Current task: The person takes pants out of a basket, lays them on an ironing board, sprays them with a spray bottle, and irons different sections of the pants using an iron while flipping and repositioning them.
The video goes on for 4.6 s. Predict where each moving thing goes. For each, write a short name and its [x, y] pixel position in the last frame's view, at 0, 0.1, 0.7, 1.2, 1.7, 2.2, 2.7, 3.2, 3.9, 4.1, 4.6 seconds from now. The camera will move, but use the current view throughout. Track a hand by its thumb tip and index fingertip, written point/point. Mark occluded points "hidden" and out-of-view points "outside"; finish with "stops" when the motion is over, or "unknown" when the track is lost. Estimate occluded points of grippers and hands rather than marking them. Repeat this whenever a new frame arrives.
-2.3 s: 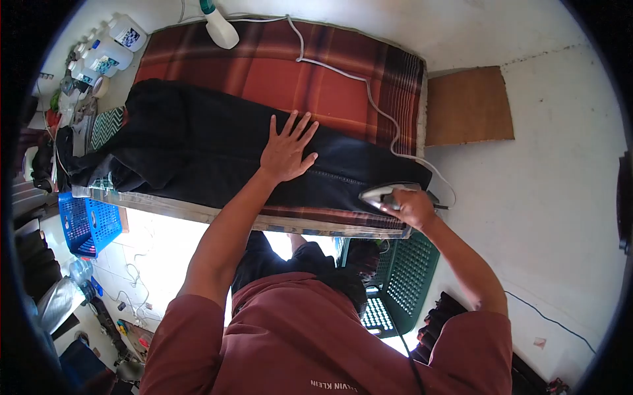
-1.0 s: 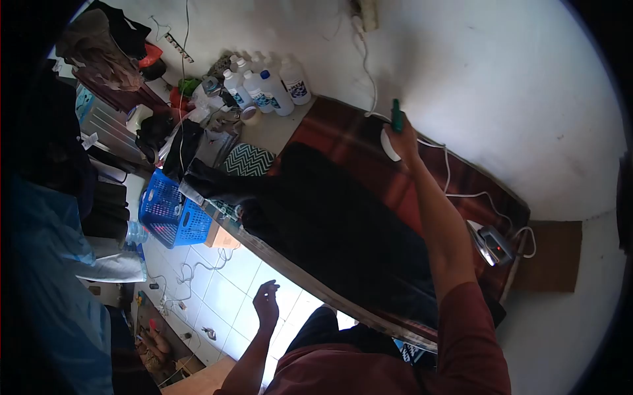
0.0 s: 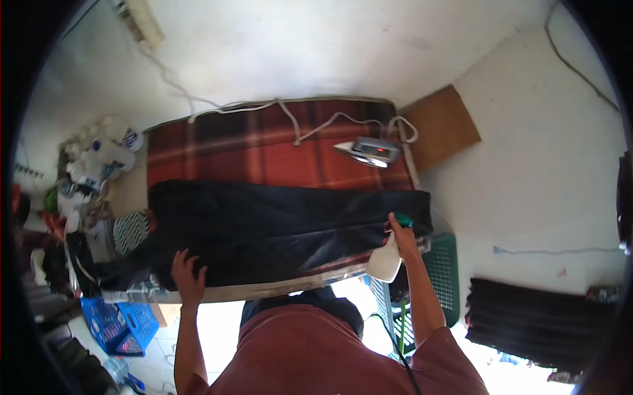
black pants: [267, 229] [267, 229] [257, 225] [239, 224] [259, 229] [275, 241] [300, 225] [305, 228] [294, 230] [284, 228] [266, 231]
white spray bottle with green nozzle: [388, 254] [404, 263] [296, 276] [244, 121] stops
left hand: [203, 267]/[194, 254] [195, 263]/[186, 253] [121, 262]/[126, 264] [118, 273]/[113, 289] [112, 279]/[114, 285] [402, 280]/[397, 271] [249, 246]/[234, 237] [142, 252]/[142, 251] [154, 274]/[159, 274] [148, 271]/[151, 262] [154, 279]/[154, 279]
right hand: [388, 212]/[388, 224] [412, 222]/[409, 233] [254, 250]/[265, 251] [231, 105]/[245, 95] [260, 136]/[276, 112] [413, 206]/[389, 201] [442, 216]/[431, 215] [458, 175]/[452, 175] [439, 216]/[436, 218] [433, 221]/[429, 220] [433, 219]/[431, 223]

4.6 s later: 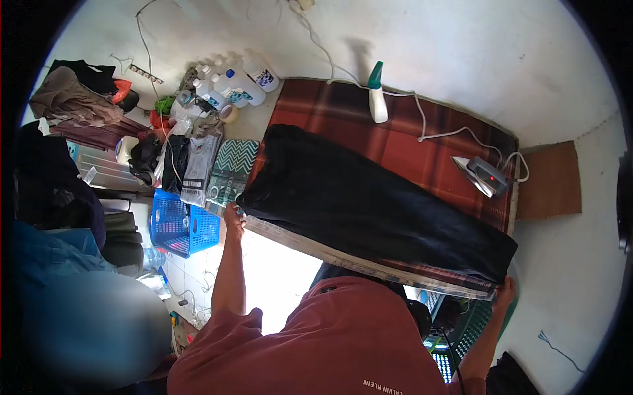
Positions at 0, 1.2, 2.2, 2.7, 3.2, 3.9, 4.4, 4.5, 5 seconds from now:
black pants: [361, 205] [377, 206] [401, 219] [416, 224] [409, 221] [455, 240] [448, 243] [435, 216] [414, 222]
left hand: [238, 200]/[238, 201] [277, 130]/[285, 123] [416, 259]/[434, 249] [413, 264]/[430, 256] [432, 274]/[448, 259] [511, 248]/[515, 251] [512, 243]/[517, 245] [512, 242]/[518, 244] [446, 280]/[457, 256]
right hand: [509, 273]/[505, 275] [512, 258]/[516, 250] [510, 268]/[504, 273] [515, 264]/[510, 271] [517, 250]/[515, 255] [510, 280]/[508, 281] [502, 277]/[503, 277] [501, 278]/[505, 278] [489, 247]/[505, 239]

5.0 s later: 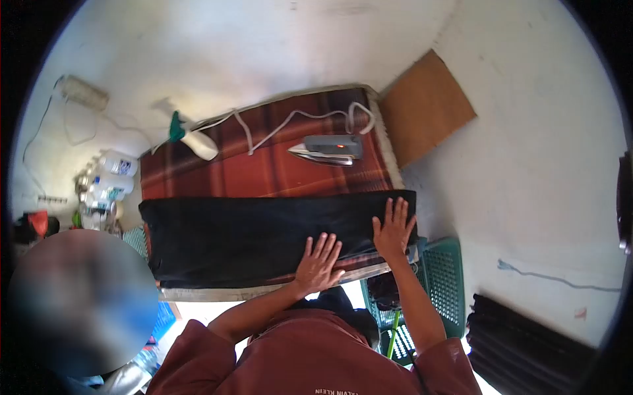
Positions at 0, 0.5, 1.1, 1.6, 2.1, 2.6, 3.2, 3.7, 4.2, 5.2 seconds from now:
black pants: [272, 235] [219, 241] [211, 244] [201, 255] [228, 240] [244, 234] [216, 241] stops
grey clothes iron: [329, 150] [329, 150] [329, 150] [329, 150] [329, 150] [329, 150] [329, 150] [329, 150] [321, 153] [302, 236]
white spray bottle with green nozzle: [196, 141] [196, 141] [186, 186] [205, 249] [331, 284] [385, 254] [227, 237] [188, 157] [193, 153] [193, 153]
left hand: [342, 270]/[340, 243] [220, 266]/[200, 257] [173, 270]/[180, 278] [170, 273]/[157, 265] [182, 264]/[166, 254] [187, 252]/[174, 241] [185, 280]/[169, 276] unknown
right hand: [374, 215]/[391, 196] [213, 157]/[223, 125] [151, 170]/[163, 165] [162, 244]/[179, 242] [286, 270]/[302, 270] [366, 207]/[373, 218] [181, 224]/[196, 224] [166, 158]/[176, 140] [303, 152]/[316, 133] [288, 253]/[296, 237]

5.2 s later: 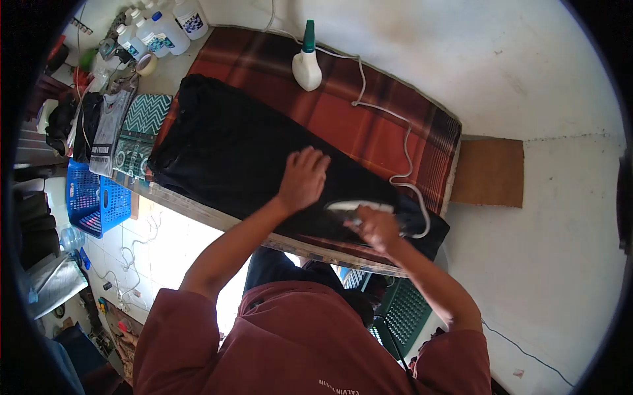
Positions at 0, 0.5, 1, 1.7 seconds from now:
black pants: [277, 168] [295, 176] [306, 183] [294, 186]
grey clothes iron: [361, 212] [408, 235] [422, 225] [377, 198]
left hand: [317, 165]/[320, 147] [323, 186]/[327, 160] [323, 186]/[328, 160] [317, 185]/[315, 159]
right hand: [349, 222]/[361, 212] [400, 240]/[414, 233] [415, 225]/[428, 220] [369, 199]/[383, 188]

